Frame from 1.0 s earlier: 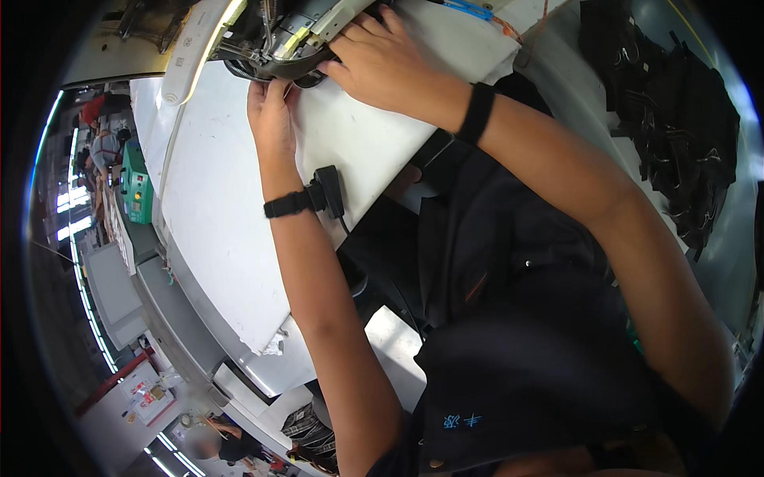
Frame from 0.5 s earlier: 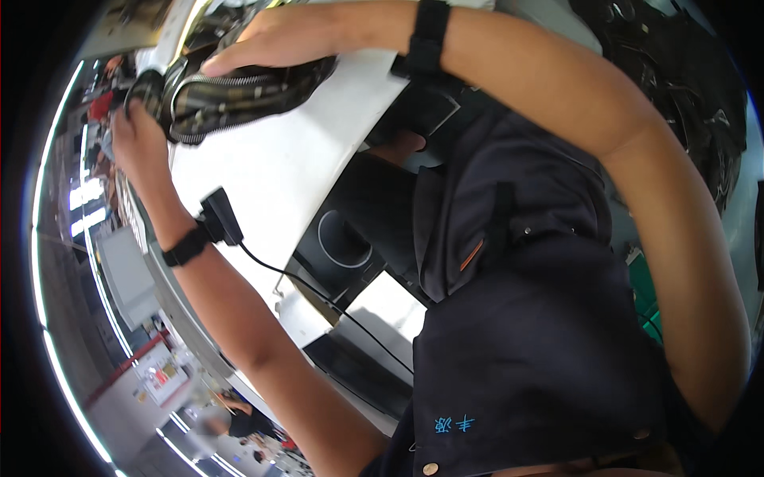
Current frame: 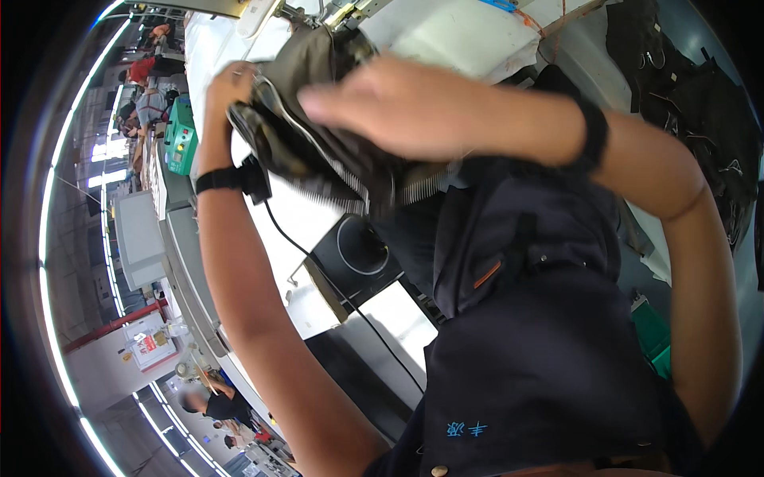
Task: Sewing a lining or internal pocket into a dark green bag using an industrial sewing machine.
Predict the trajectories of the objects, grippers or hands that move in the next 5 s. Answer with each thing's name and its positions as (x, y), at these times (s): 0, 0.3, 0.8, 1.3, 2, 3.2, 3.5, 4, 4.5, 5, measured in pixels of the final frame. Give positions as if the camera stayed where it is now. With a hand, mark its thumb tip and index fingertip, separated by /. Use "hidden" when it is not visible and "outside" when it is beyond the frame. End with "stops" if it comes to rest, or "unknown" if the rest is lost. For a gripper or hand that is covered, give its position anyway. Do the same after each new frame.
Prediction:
dark green bag with plaid lining: (328, 131) (353, 119) (375, 121) (371, 122) (360, 94) (359, 97) (358, 100) (397, 121) (381, 124) (382, 127)
left hand: (251, 68)/(243, 69) (261, 66)/(263, 57) (363, 158)/(354, 145) (411, 217)/(380, 209) (387, 97)/(376, 97) (397, 94)/(390, 93) (403, 107)/(400, 90) (367, 78)/(369, 54) (381, 61)/(373, 50) (392, 59)/(377, 59)
right hand: (311, 110)/(376, 133) (392, 133)/(438, 143) (429, 125)/(440, 116) (437, 131)/(451, 126) (397, 90)/(390, 78) (405, 89)/(400, 86) (409, 75)/(402, 78) (406, 78)/(405, 80) stops

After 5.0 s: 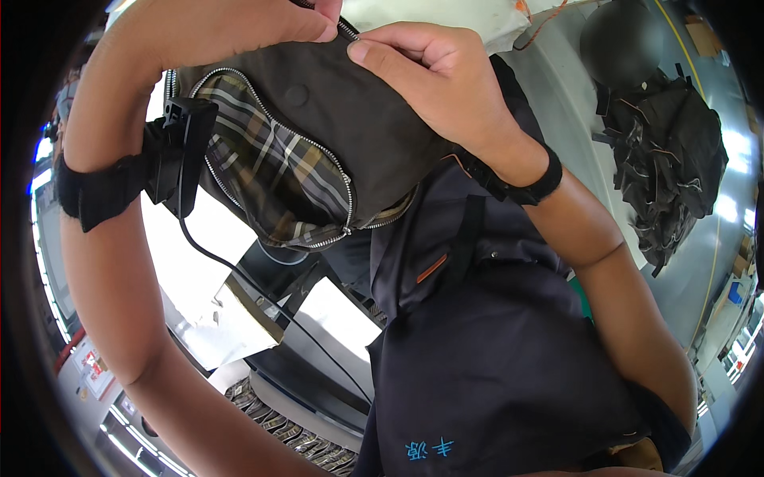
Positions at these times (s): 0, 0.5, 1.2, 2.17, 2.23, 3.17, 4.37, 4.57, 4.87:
dark green bag with plaid lining: (316, 131) (315, 128) (313, 131) (265, 96) (264, 97) (259, 101) (250, 93) stops
left hand: (345, 29)/(320, 28) (329, 33)/(309, 28) (306, 33)/(302, 28) (252, 129)/(228, 114) (257, 124)/(238, 122) (193, 119)/(210, 134) (187, 69)/(203, 83) (178, 60)/(195, 73) (173, 54)/(187, 65)
right hand: (359, 53)/(356, 54) (360, 50)/(349, 51) (328, 60)/(330, 68) (321, 66)/(335, 94) (320, 66)/(335, 95) (306, 68)/(326, 105) (279, 14)/(289, 42) outside/(275, 28) outside/(278, 19)

